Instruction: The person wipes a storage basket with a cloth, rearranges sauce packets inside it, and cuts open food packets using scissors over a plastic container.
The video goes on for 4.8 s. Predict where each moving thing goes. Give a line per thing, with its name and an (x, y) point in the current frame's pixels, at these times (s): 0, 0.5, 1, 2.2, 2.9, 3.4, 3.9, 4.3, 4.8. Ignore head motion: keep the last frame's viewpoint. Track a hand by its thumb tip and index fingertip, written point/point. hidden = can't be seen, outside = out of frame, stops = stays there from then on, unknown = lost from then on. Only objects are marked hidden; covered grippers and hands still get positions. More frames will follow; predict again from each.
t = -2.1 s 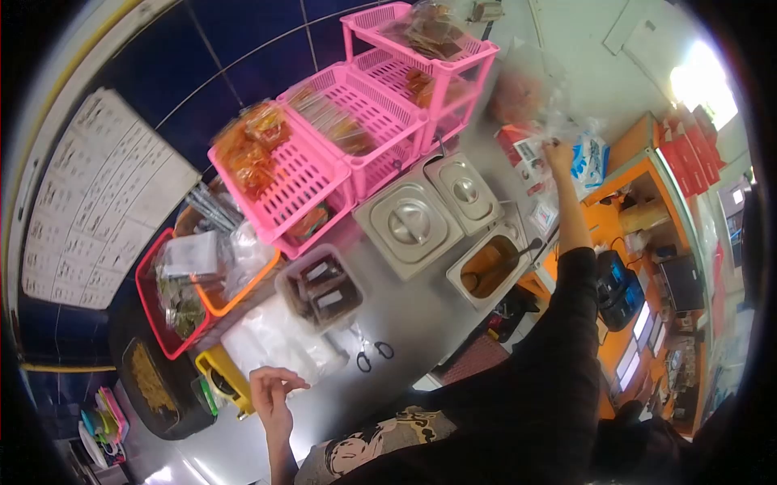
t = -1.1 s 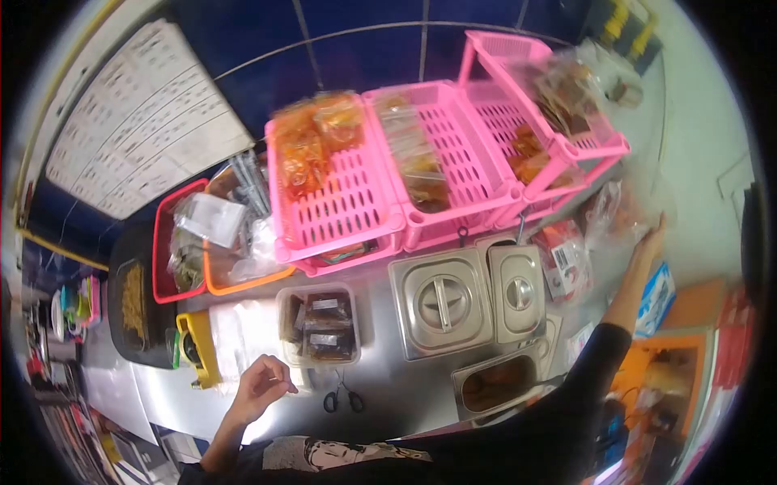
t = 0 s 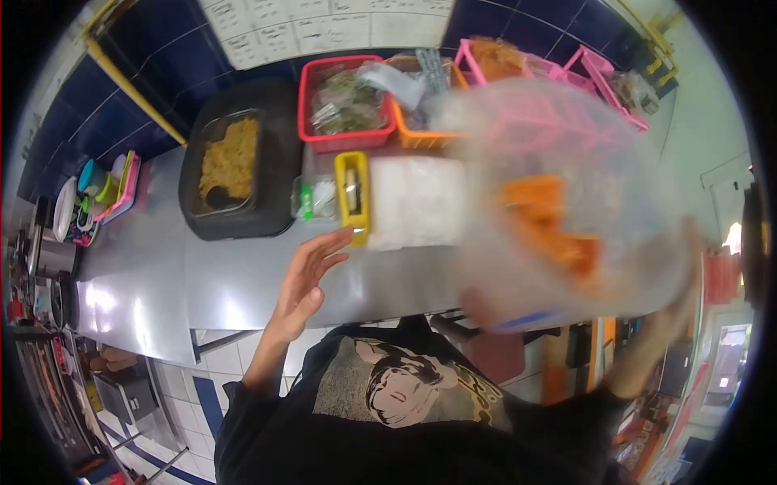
translucent plastic jug of orange packets: (559, 212) (255, 301) (259, 278) (350, 94) stops
bunch of red-orange sauce packets: hidden hidden hidden (498, 89) (499, 88) (501, 76) (503, 81) (508, 85) (519, 96)
left hand: (321, 291)/(336, 235) (187, 328)/(204, 272) (160, 324)/(158, 281) (425, 46)/(430, 39) (488, 68)/(490, 64) (499, 72)/(496, 64) (493, 56)/(495, 54) (502, 71)/(504, 60) (511, 95)/(513, 86)
right hand: (673, 256)/(682, 229) (344, 275)/(342, 295) (472, 137)/(469, 134) (502, 87)/(502, 82) (505, 81)/(509, 78) (516, 79)/(514, 71) (517, 80)/(517, 76) (521, 79)/(520, 75) (528, 96)/(527, 89)

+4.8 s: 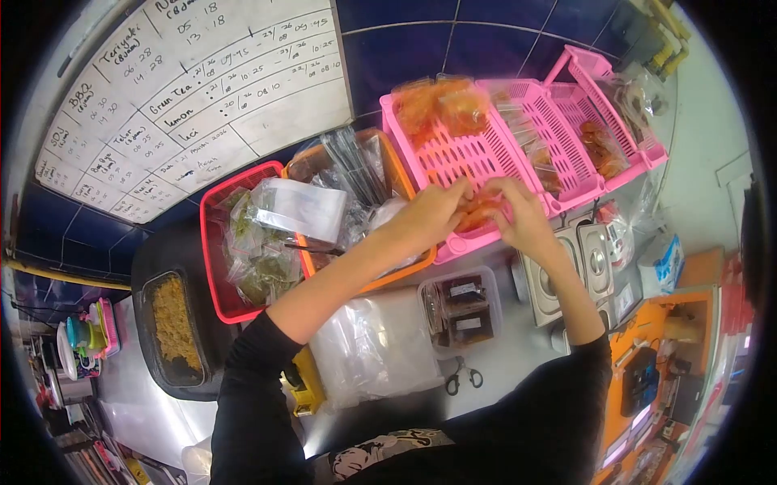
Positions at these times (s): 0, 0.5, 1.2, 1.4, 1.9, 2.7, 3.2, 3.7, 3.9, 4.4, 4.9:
purple cloth: hidden hidden hidden hidden hidden (71, 374) (71, 374) (71, 374) (69, 372) hidden outside
left hand: (462, 214)/(465, 196) (416, 179)/(417, 145) unknown
right hand: (493, 207)/(491, 197) (494, 236)/(493, 217) (398, 393)/(389, 278) outside/(255, 444) outside outside (82, 435)/(83, 434) (74, 388)/(70, 384) (72, 382)/(71, 381) unknown

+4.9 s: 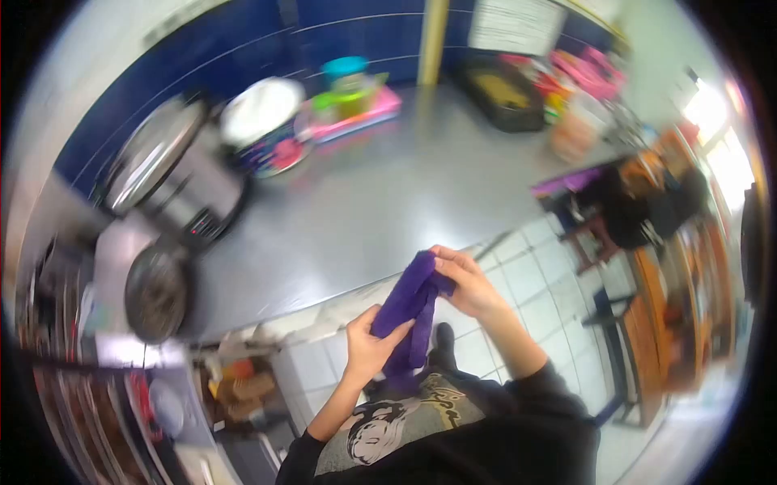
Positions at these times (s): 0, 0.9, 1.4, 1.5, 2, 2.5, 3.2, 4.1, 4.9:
purple cloth: (410, 309) (635, 162) (627, 85) (612, 81) (574, 71) stops
bunch of orange sauce packets: hidden (564, 56) (564, 56) (564, 56) (565, 56) (562, 55) (571, 42) (604, 87) (601, 88)
left hand: (410, 324)/(403, 312) (631, 152)/(626, 139) (608, 66)/(606, 61) (597, 59)/(596, 54) (565, 55)/(563, 50) (562, 54)/(560, 53) (573, 40)/(572, 37) (604, 84)/(602, 83) (601, 86)/(600, 84)
right hand: (437, 262)/(425, 257) (637, 158)/(631, 152) (629, 79)/(628, 78) (616, 78)/(615, 78) (579, 72)/(576, 68) (575, 73)/(571, 68) (565, 67)/(561, 62) (570, 73)/(562, 65) (577, 77)/(571, 73)

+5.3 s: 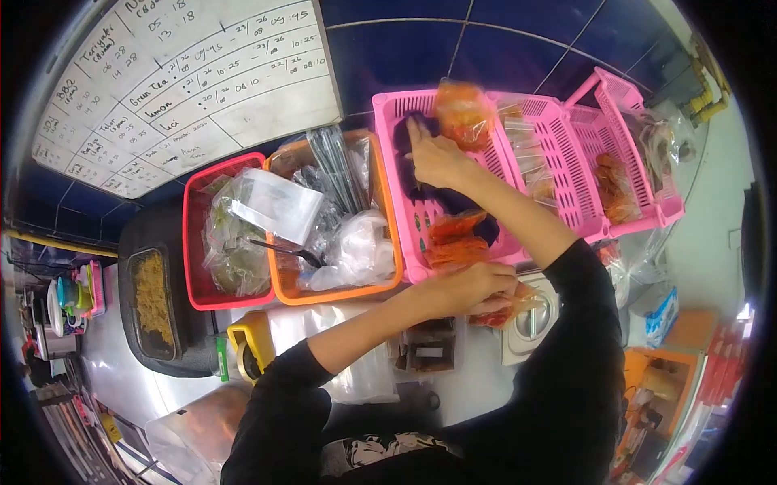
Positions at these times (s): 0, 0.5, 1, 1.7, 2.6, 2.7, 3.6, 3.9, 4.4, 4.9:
purple cloth: (427, 170) (431, 179) (438, 209) (438, 217) (434, 222) (428, 213) (427, 182) (418, 158) (431, 215) (439, 243)
left hand: (505, 306)/(505, 297) (503, 306)/(508, 294) (504, 310)/(510, 296) (501, 311)/(502, 300) (495, 312)/(492, 306) (497, 311)/(495, 305) (492, 314)/(495, 305) (493, 313)/(498, 303) (496, 311)/(497, 302) (496, 285)/(497, 282)
right hand: (410, 157)/(417, 120) (410, 168)/(419, 133) (440, 201)/(412, 190) (487, 230)/(438, 224) (474, 242)/(453, 235) (465, 236)/(441, 232) (447, 196)/(419, 186) (417, 149)/(404, 125) (466, 223)/(425, 203) (469, 270)/(436, 242)

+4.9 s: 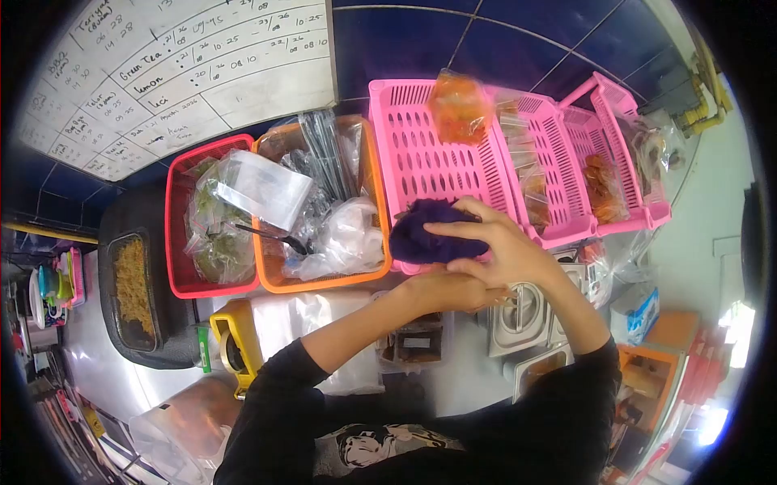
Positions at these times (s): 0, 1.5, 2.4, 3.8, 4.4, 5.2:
purple cloth: (435, 233) (478, 222) (430, 205) (442, 377) stops
bunch of orange sauce packets: (498, 297) (493, 301) (492, 303) (446, 174) (443, 196) (439, 204)
left hand: (487, 277)/(488, 273) (485, 304)/(490, 295) (485, 305)/(493, 297) (447, 164)/(441, 153) (448, 199)/(441, 185) (429, 173)/(426, 171)
right hand: (464, 260)/(434, 231) (488, 229)/(495, 220) (450, 217)/(422, 211) (443, 227)/(442, 221) (484, 174)/(479, 170) (473, 186)/(449, 187)

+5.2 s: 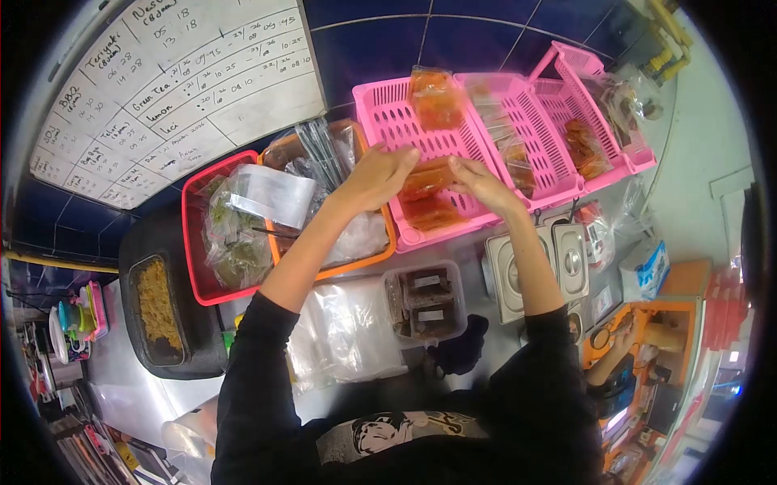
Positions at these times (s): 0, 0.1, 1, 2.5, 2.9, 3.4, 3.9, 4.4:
purple cloth: (460, 348) (460, 348) (460, 348) (460, 348) (460, 348) (456, 344) (556, 303) (408, 116)
bunch of orange sauce packets: (426, 179) (428, 178) (420, 177) (431, 190) (433, 200) (433, 196) (440, 207) hidden
bunch of yellow-orange sauce packets: (436, 99) (436, 99) (439, 115) (474, 193) stops
left hand: (412, 152)/(410, 153) (416, 153)/(415, 161) (421, 135)/(404, 168) (453, 155)/(426, 169) (454, 185)/(465, 174) (446, 174)/(462, 169) (456, 190)/(461, 180) (462, 203)/(458, 183)
right hand: (452, 158)/(434, 165) (457, 148)/(438, 161) (445, 108)/(443, 101) (481, 217)/(479, 173) (483, 226)/(484, 184) (439, 368)/(464, 341) (573, 315)/(579, 279) (410, 128)/(396, 108)

